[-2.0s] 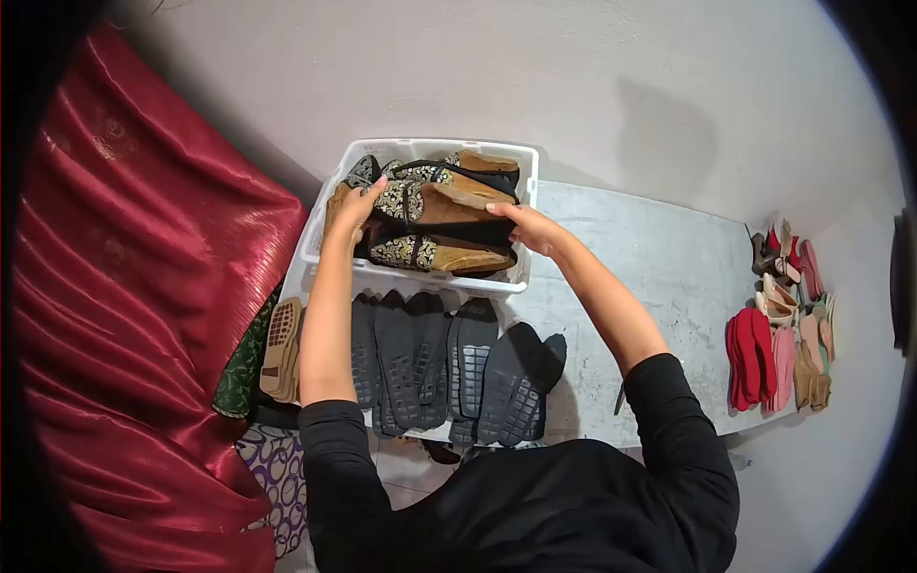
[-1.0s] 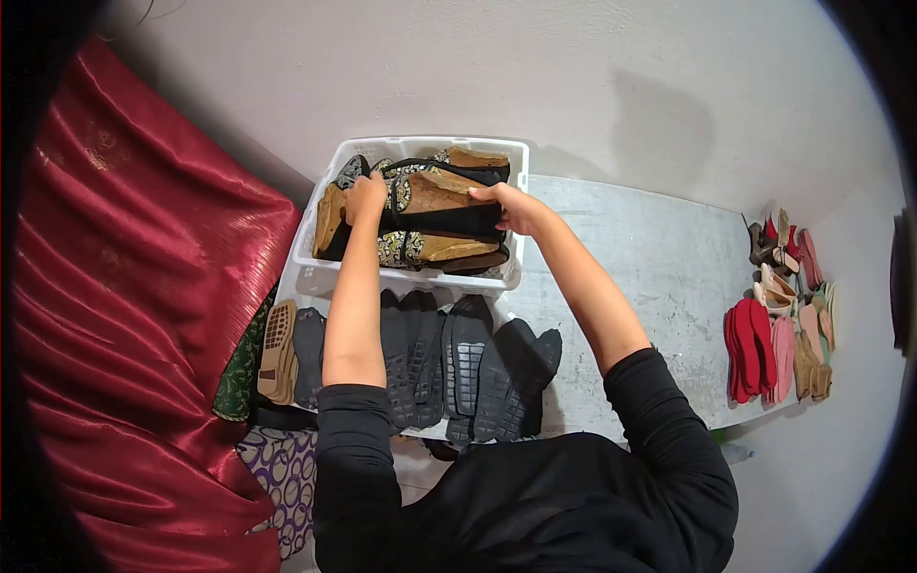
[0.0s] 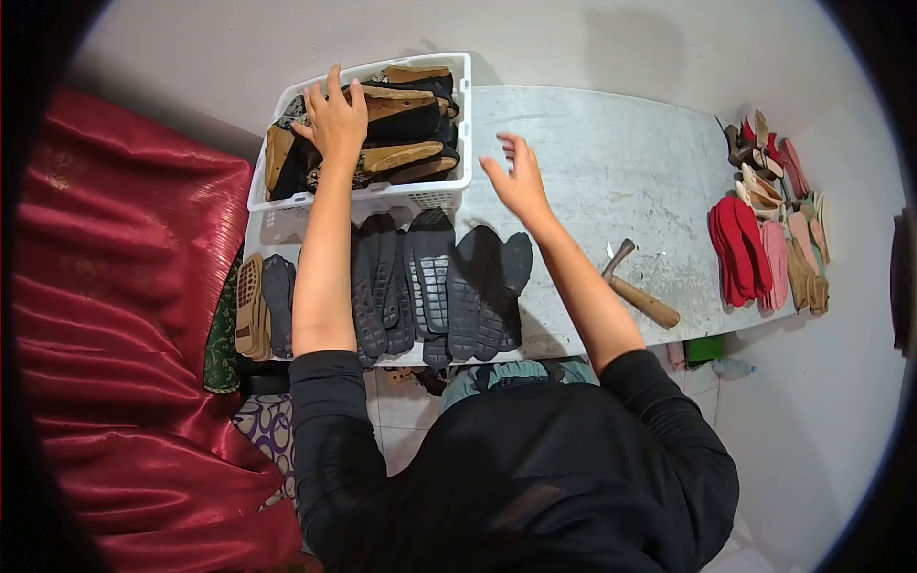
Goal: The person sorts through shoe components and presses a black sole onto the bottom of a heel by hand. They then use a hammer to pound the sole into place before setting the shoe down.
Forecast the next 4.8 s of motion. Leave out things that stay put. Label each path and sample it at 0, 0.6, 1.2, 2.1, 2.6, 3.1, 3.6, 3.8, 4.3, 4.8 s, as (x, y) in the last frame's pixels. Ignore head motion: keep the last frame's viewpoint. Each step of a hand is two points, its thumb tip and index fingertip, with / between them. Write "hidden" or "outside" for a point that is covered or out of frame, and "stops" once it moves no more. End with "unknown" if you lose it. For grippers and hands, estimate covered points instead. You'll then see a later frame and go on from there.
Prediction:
black embroidered shoe: (384, 115) (365, 115) stops
cream pointed shoe with grey insole: (757, 202) (757, 202) (757, 202) (757, 202) (757, 202) (757, 202) (758, 202) (743, 201) (763, 185) (721, 238)
cream pointed shoe with pink insole: (762, 186) (762, 186) (762, 186) (762, 186) (762, 186) (762, 186) (763, 188) (750, 185) (764, 180) (752, 203)
black rubber sole with red logo: (512, 279) (507, 284) (538, 274) (507, 273) stops
left hand: (356, 84)/(339, 68) (491, 320)/(488, 307) (522, 328)/(511, 297) (597, 308)/(580, 280) (734, 327)/(739, 315) (766, 261)/(768, 252) (792, 219)/(789, 209) (781, 215)/(777, 206) (784, 187)/(786, 181) (765, 257)/(752, 246)
right hand: (482, 162)/(504, 138) (511, 270)/(522, 275) (537, 298)/(561, 266) (660, 345)/(658, 331) (762, 342)/(767, 332) (800, 275)/(802, 265) (794, 214)/(793, 205) (783, 209)/(782, 199) (793, 195)/(793, 192) (792, 232)/(790, 228)

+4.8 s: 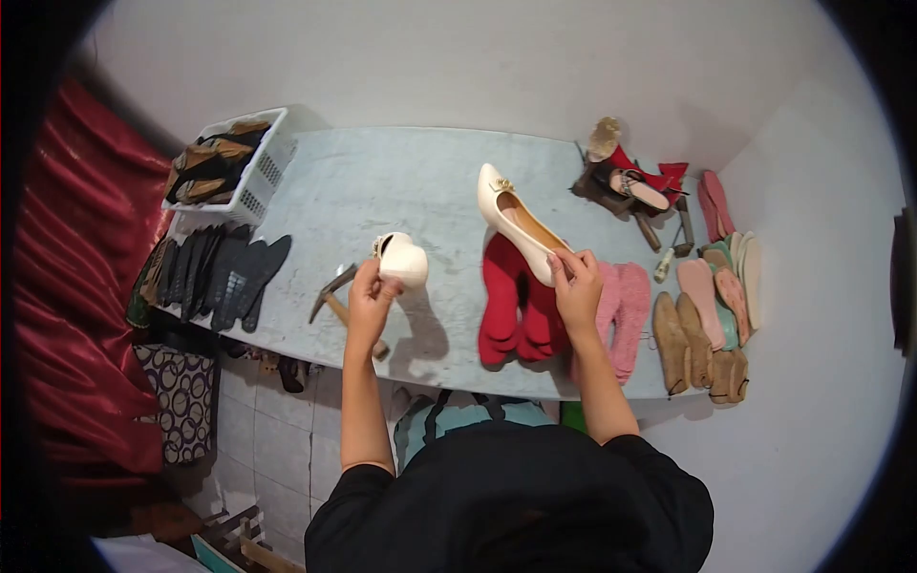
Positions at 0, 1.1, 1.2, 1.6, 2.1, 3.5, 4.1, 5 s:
cream pointed shoe with grey insole: (398, 259) (310, 242) (310, 243) (310, 243) (306, 235) (289, 246) (284, 243) (268, 262)
cream pointed shoe with pink insole: (521, 226) (365, 231) stops
black rubber sole with red logo: (256, 278) (256, 278) (256, 278) (258, 273) (260, 286) (260, 269) (265, 258) (252, 276)
left hand: (400, 278)/(394, 264) (302, 291)/(293, 273) (289, 291)/(279, 276) (260, 288)/(245, 268) (255, 294)/(247, 277) (241, 284)/(239, 255) (242, 269)/(236, 245) (222, 259)/(233, 247)
right hand: (553, 259)/(558, 254) (350, 284)/(353, 266) (348, 299)/(355, 281) (308, 294)/(314, 276) (290, 277)/(295, 254) (270, 279)/(269, 276) (284, 272)/(271, 272) (260, 300)/(266, 292)

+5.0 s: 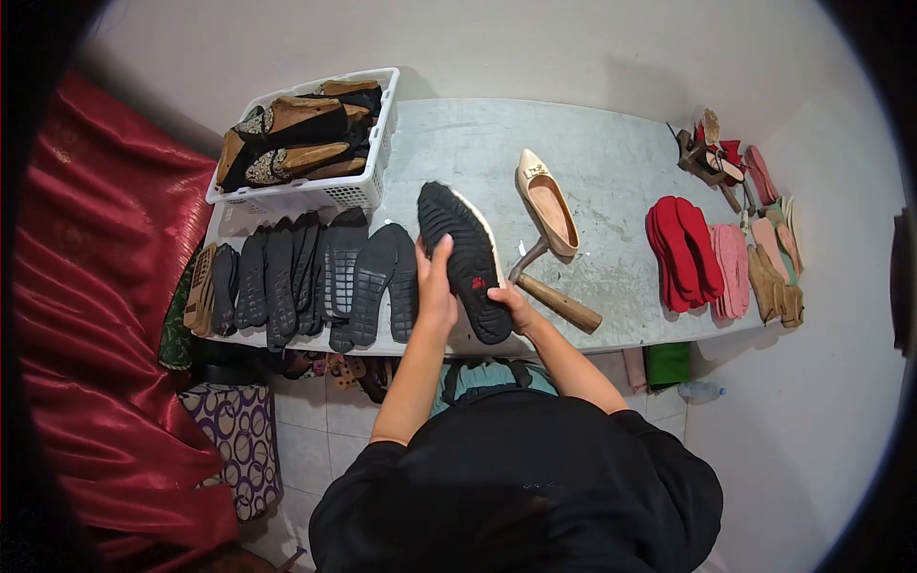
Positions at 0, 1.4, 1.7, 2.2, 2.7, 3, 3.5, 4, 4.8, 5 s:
cream pointed shoe with grey insole: (486, 241) hidden hidden hidden (495, 184) (501, 240) (437, 194) (413, 182) (378, 170) (377, 176)
black rubber sole with red logo: (463, 261) (504, 246) (510, 240) (514, 238) (498, 247) (479, 251) (441, 263) (414, 253) (366, 243) (365, 246)
hammer with wooden handle: (547, 297) (547, 297) (547, 297) (547, 297) (547, 297) (530, 276) (549, 263) (474, 241) (424, 243) (422, 244)
left hand: (445, 239)/(436, 224) (502, 251)/(490, 243) (501, 246)/(495, 240) (502, 248)/(490, 245) (480, 235)/(488, 235) (462, 230)/(466, 239) (427, 245)/(435, 246) (405, 237)/(410, 231) (362, 231)/(373, 227) (360, 235)/(371, 230)
right hand: (491, 290)/(472, 281) (509, 244)/(502, 235) (517, 238)/(510, 232) (529, 230)/(512, 230) (502, 241)/(493, 241) (530, 264)/(529, 255) (543, 286)/(559, 283) (460, 269)/(475, 255) (408, 271)/(422, 261) (404, 275)/(418, 266)

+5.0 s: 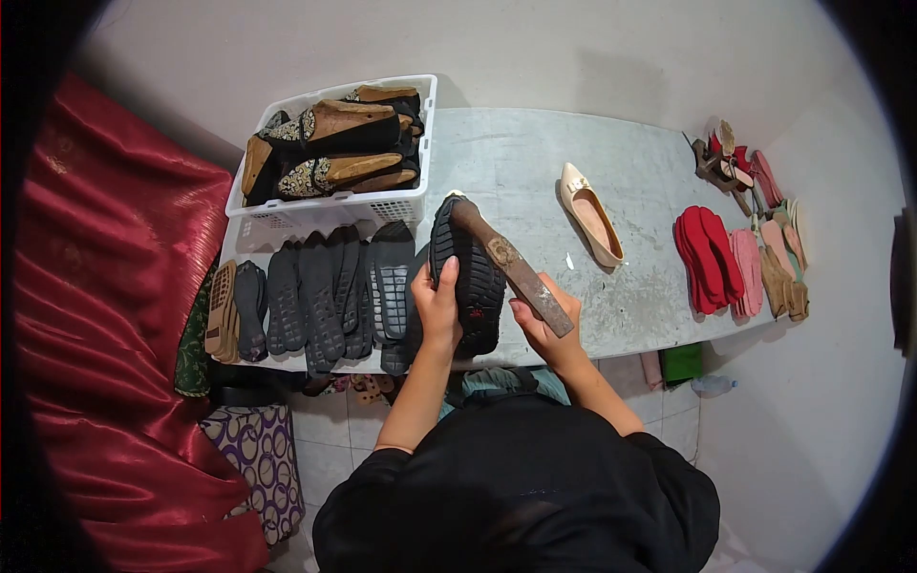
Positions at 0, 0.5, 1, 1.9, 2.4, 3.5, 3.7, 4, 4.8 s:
black rubber sole with red logo: (468, 272) (469, 276) (468, 282) (474, 280) (472, 285) (472, 290) (470, 285) (482, 275) (529, 240)
hammer with wooden handle: (513, 266) (512, 274) (511, 278) (528, 297) (516, 293) (544, 311) (532, 320) (548, 311) (594, 275)
left hand: (450, 258)/(457, 252) (452, 263)/(460, 257) (452, 267)/(458, 260) (467, 277)/(462, 264) (470, 273)/(466, 264) (465, 282)/(460, 269) (460, 277)/(454, 268) (480, 279)/(466, 262) (534, 234)/(520, 221)
right hand: (511, 301)/(520, 290) (510, 307)/(516, 298) (506, 315)/(516, 300) (518, 334)/(528, 320) (506, 333)/(521, 313) (537, 348)/(549, 331) (531, 356)/(542, 339) (541, 347)/(552, 330) (604, 312)/(612, 295)

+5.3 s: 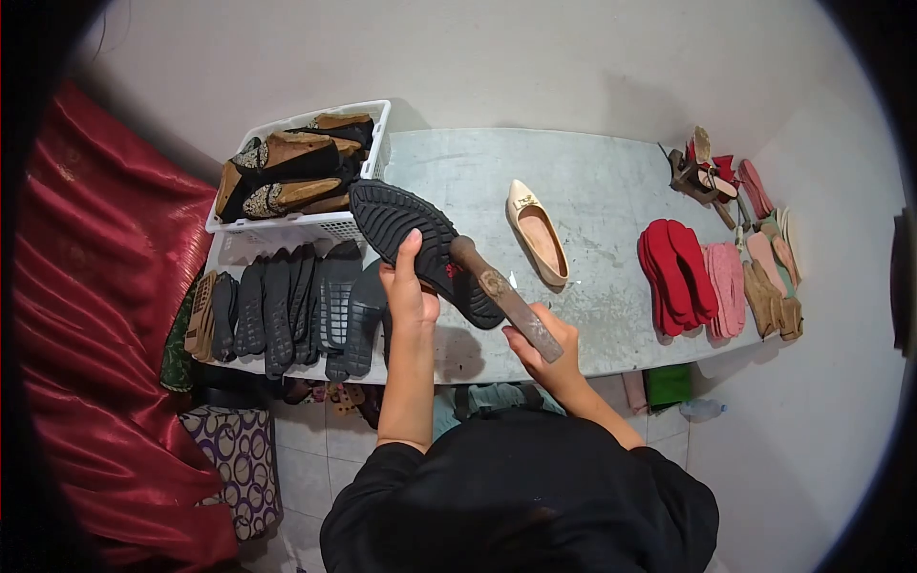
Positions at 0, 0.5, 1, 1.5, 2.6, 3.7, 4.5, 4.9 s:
cream pointed shoe with grey insole: hidden (409, 276) (390, 273) (406, 278) (422, 252) (391, 268) (355, 228) (344, 254)
black rubber sole with red logo: (427, 252) (413, 242) (390, 239) (406, 243) (463, 270) (438, 285) (403, 264) (348, 264)
hammer with wooden handle: (506, 297) (497, 316) (501, 332) (498, 324) (517, 282) (487, 314) (453, 262) (421, 293)
left hand: (417, 235)/(412, 223) (395, 218)/(395, 210) (361, 215)/(368, 208) (386, 220)/(389, 213) (474, 266)/(467, 255) (449, 281)/(437, 277) (415, 263)/(408, 247) (351, 260)/(347, 247)
right hand: (511, 329)/(520, 320) (508, 346)/(520, 332) (513, 358)/(518, 347) (506, 352)/(516, 340) (511, 319)/(522, 303) (489, 343)/(499, 322) (430, 302)/(446, 282) (408, 330)/(420, 314)

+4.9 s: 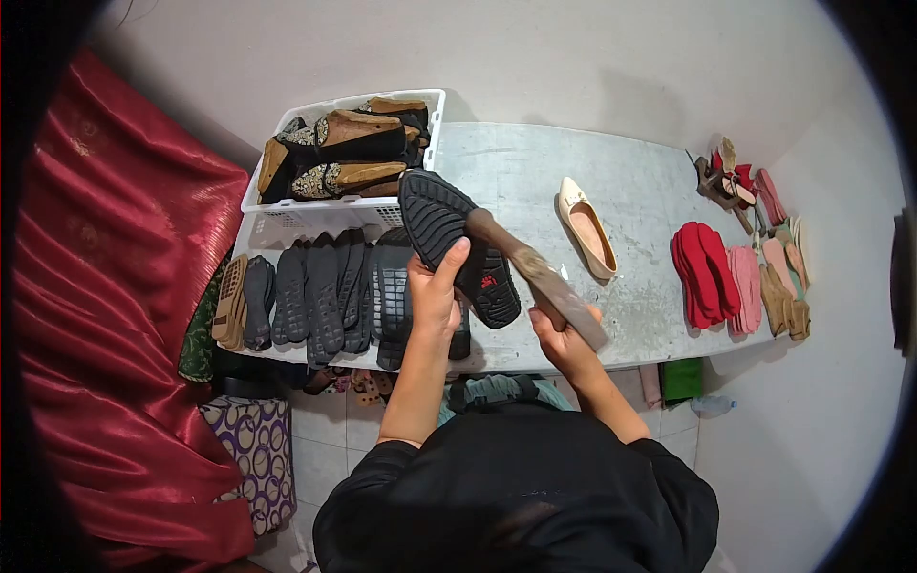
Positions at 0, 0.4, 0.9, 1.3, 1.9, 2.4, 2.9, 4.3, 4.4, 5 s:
cream pointed shoe with grey insole: (453, 237) (440, 260) (424, 287) (419, 283) (426, 285) (432, 286) hidden (450, 232) (452, 232) (440, 236)
black rubber sole with red logo: (457, 246) (436, 253) (424, 248) (417, 247) (427, 249) (435, 250) (448, 249) (484, 261) (486, 260) (472, 267)
hammer with wooden handle: (539, 276) (512, 320) (505, 345) (495, 344) (525, 347) (518, 327) (527, 299) (516, 311) (530, 314) (527, 275)
left hand: (464, 243)/(454, 230) (429, 242)/(424, 228) (407, 233)/(411, 224) (396, 229)/(399, 220) unknown
right hand: (527, 312)/(536, 297) (507, 343)/(517, 333) (496, 363)/(507, 353) (498, 365)/(510, 355) (513, 376)/(527, 366) (507, 352)/(518, 343) (508, 329)/(525, 316) (510, 338)/(524, 324) (508, 337)/(525, 322) (521, 308)/(532, 294)

